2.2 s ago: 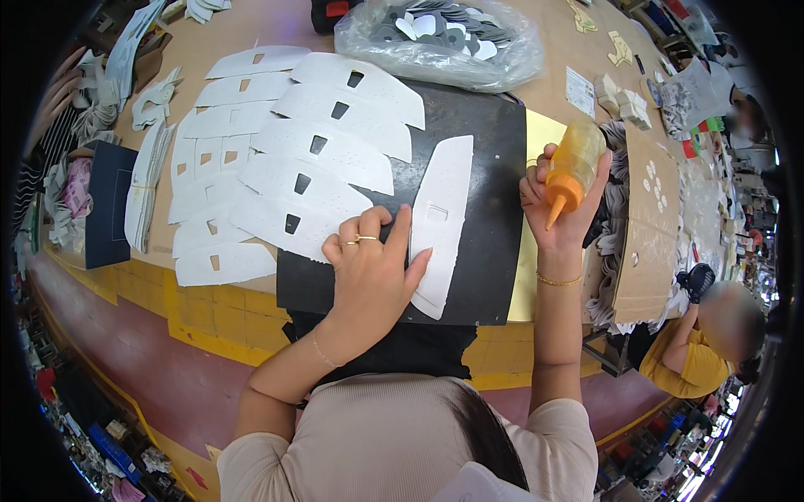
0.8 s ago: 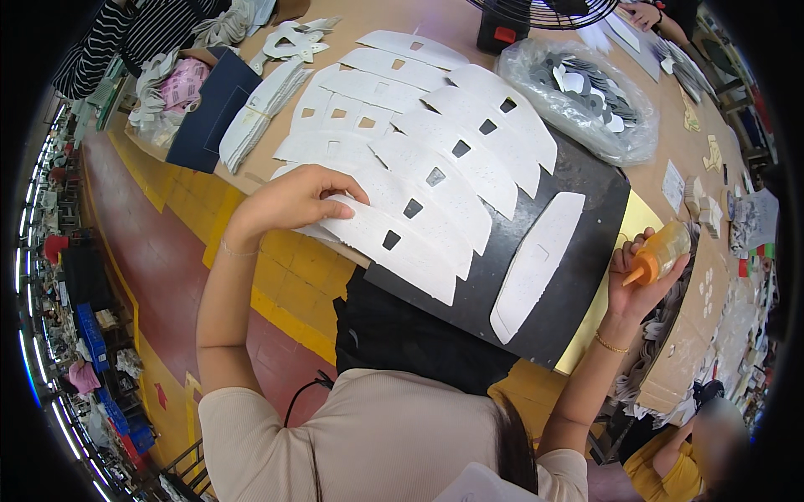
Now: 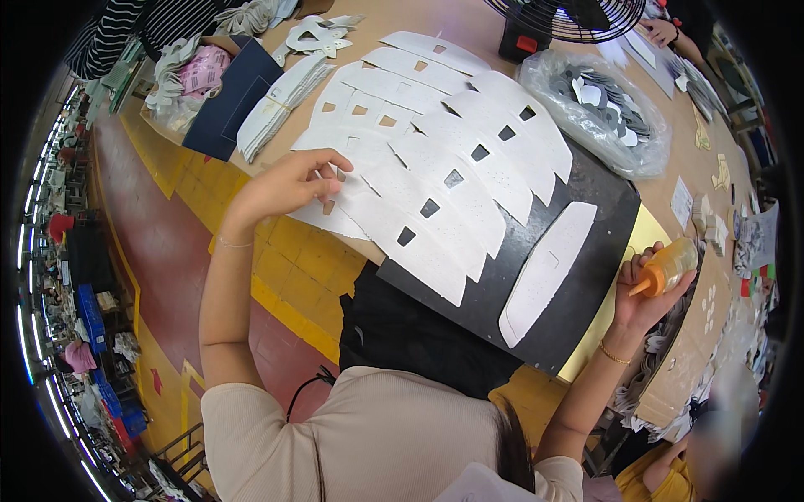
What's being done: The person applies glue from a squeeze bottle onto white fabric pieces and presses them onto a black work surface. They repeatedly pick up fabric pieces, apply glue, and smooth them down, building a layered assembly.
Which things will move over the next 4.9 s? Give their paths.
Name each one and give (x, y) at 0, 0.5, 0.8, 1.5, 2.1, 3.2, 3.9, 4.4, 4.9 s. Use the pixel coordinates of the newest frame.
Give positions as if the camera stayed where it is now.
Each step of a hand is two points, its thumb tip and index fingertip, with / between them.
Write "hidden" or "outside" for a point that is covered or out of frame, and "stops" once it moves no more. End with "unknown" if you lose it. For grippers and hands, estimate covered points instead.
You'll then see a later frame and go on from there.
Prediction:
orange-capped glue squeeze bottle: (667, 267) (620, 229) (611, 219) (626, 236) (625, 254) (664, 274) (675, 280) (668, 271) (608, 230)
white fabric piece with cutout: (550, 264) (550, 264) (550, 264) (550, 264) (550, 264) (545, 264) (672, 228) (621, 149) (625, 150)
left hand: (339, 189)/(348, 176) (484, 353)/(509, 340) (494, 359)/(512, 342) (503, 301)/(516, 261) (513, 291)/(522, 251) (505, 291)/(504, 267) (688, 209)/(694, 205) (587, 129)/(594, 117) (481, 355)/(508, 335)
right hand: (692, 272)/(657, 245) (626, 229)/(613, 211) (601, 216)/(600, 203) (630, 233)/(616, 219) (651, 253)/(618, 228) (692, 282)/(671, 248) (702, 295)/(680, 257) (694, 283)/(666, 247) (602, 228)/(592, 212)

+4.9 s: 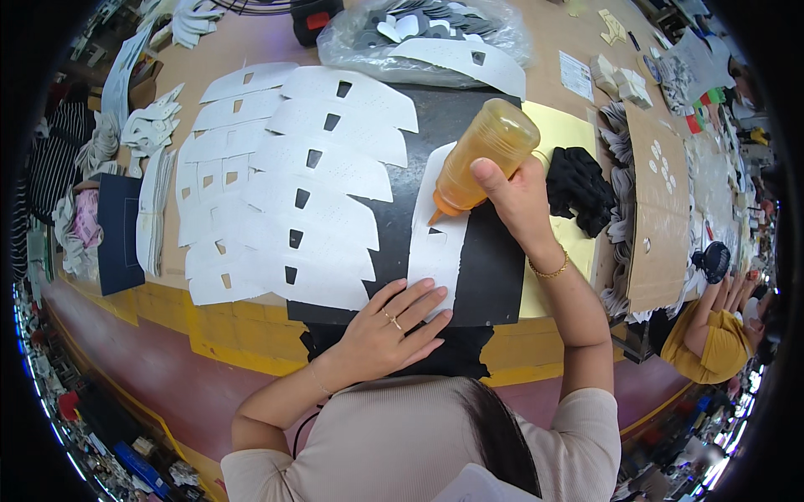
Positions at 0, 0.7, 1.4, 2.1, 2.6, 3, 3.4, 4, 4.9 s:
orange-capped glue squeeze bottle: (485, 159) (541, 153) (501, 191) (623, 179) (635, 185) (629, 182) (577, 169) (478, 157) (507, 163)
white fabric piece with cutout: (437, 238) (437, 238) (437, 238) (508, 212) (501, 117) (478, 110) (469, 105) stops
left hand: (433, 342)/(445, 313) (432, 330)/(440, 311) (421, 290)/(402, 247) (428, 245)/(487, 220) (472, 89)/(483, 74) (420, 70)/(417, 51) (390, 202)/(397, 175) (443, 321)/(445, 308) (422, 272)/(398, 228)
right hand: (469, 165)/(462, 149) (576, 129)/(516, 132) (485, 202)/(480, 179) (657, 183)/(608, 152) (668, 193)/(620, 157) (663, 189)/(613, 153) (610, 169)/(562, 143) (459, 164)/(458, 147) (490, 170)/(487, 154)

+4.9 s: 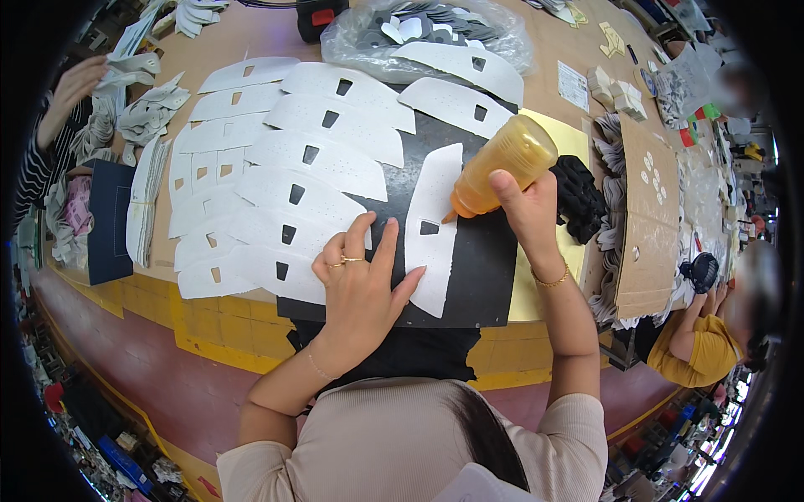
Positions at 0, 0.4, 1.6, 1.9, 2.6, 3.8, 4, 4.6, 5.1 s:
orange-capped glue squeeze bottle: (502, 168) (516, 186) (675, 249) (647, 211) (473, 163) (499, 194) (611, 189) (613, 140) (594, 157)
white fabric piece with cutout: (432, 226) (432, 226) (558, 164) (546, 165) stops
left hand: (413, 273)/(391, 228) (416, 275)/(404, 235) (529, 153)/(541, 133) (467, 171)/(483, 148) (434, 321)/(440, 306) (434, 320)/(442, 304) (431, 320)/(442, 304) stops
right hand: (486, 174)/(483, 159) (543, 175)/(499, 163) (692, 266)/(679, 219) (675, 225)/(638, 177) (450, 170)/(452, 157) (514, 185)/(489, 172) (660, 184)/(586, 157) (597, 123)/(627, 129) (578, 144)/(602, 124)

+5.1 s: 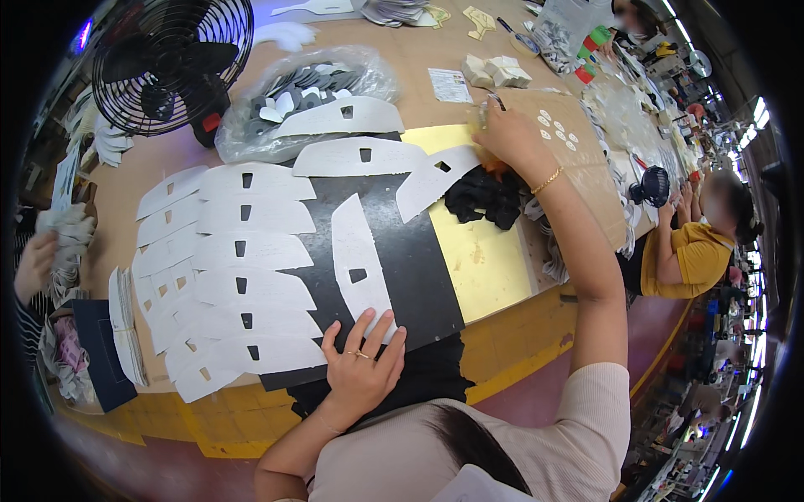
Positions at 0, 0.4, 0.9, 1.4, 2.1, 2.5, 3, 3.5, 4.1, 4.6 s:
small gray tree-logo patch: hidden hidden hidden hidden hidden hidden (274, 95) (329, 271) (338, 302) (337, 221)
small gray tree-logo patch: hidden hidden hidden hidden hidden hidden hidden (336, 267) (370, 245) (376, 210)
left hand: (394, 349)/(400, 335) (395, 355)/(399, 333) (291, 360)/(282, 343) (244, 222)/(245, 205) (281, 111)/(291, 95) (279, 97)/(285, 75) (278, 100)/(280, 84) (324, 279)/(327, 266) (333, 304)/(338, 292) (334, 214)/(336, 207)
right hand: (473, 136)/(490, 106) (438, 166)/(441, 151) (375, 337)/(367, 322) (420, 317)/(393, 296) (416, 319)/(397, 305) (416, 317)/(396, 304) (411, 322)/(395, 304) (391, 285)/(384, 260) (386, 255)/(388, 246) (387, 243)/(389, 226)

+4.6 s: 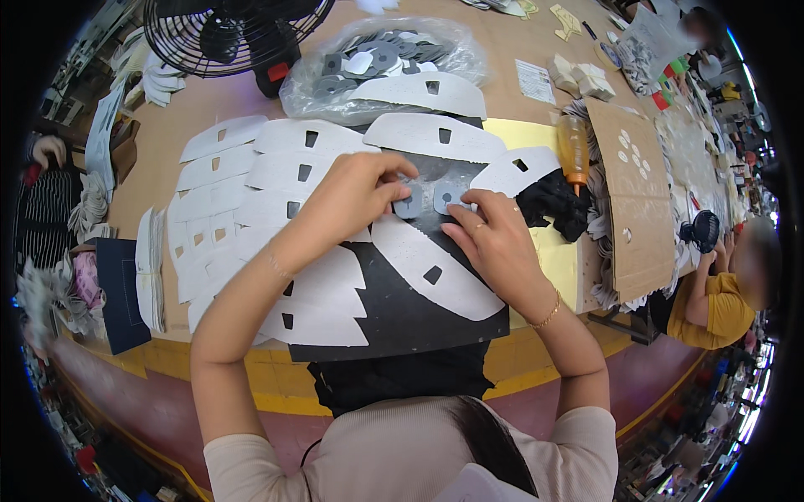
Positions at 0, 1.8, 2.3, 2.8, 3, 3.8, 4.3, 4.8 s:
white fabric piece with cutout: (433, 269) (423, 245) (456, 279) (438, 354) (430, 367) (430, 307) stops
small gray tree-logo patch: (408, 201) (436, 307) (434, 303) stops
left hand: (404, 191)/(406, 184) (422, 300)/(436, 292) (394, 281)/(404, 273) (375, 361)/(391, 353) (380, 377)/(391, 365) (413, 317)/(397, 301) stops
right hand: (452, 232)/(458, 215) (503, 258)/(497, 244) (534, 284)/(537, 282) (469, 401)/(484, 358) (456, 383)/(471, 355) (454, 314)/(463, 291) stops

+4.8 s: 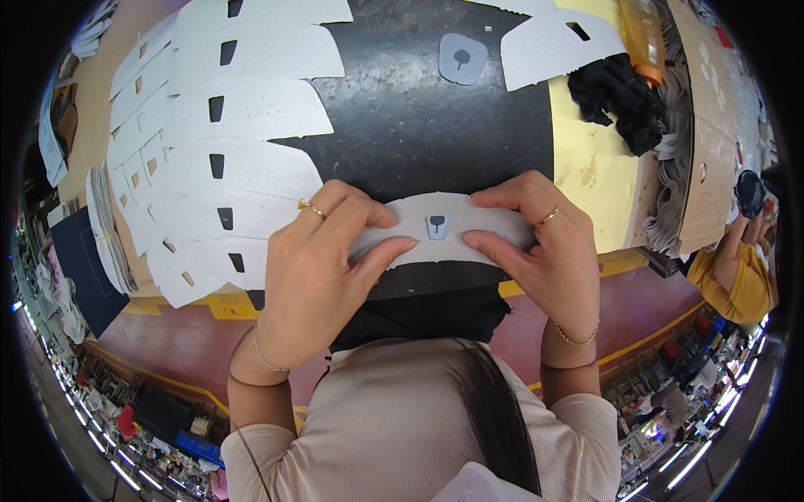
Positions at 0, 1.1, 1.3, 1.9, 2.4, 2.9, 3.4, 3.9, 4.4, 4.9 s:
left hand: (405, 241)/(381, 223) (407, 240)/(381, 220) (407, 240)/(381, 220) (406, 238)/(382, 219) (404, 236)/(382, 220) (399, 254)/(403, 220) (403, 266)/(418, 222) (409, 269)/(417, 239) (406, 275)/(419, 245) (396, 273)/(418, 233)
right hand: (469, 240)/(485, 204) (468, 237)/(484, 201) (468, 237)/(484, 201) (469, 233)/(483, 198) (471, 228)/(481, 194) (481, 241)/(473, 209) (481, 255)/(471, 219) (475, 248)/(448, 211) (472, 262)/(450, 218) (479, 258)/(455, 216)

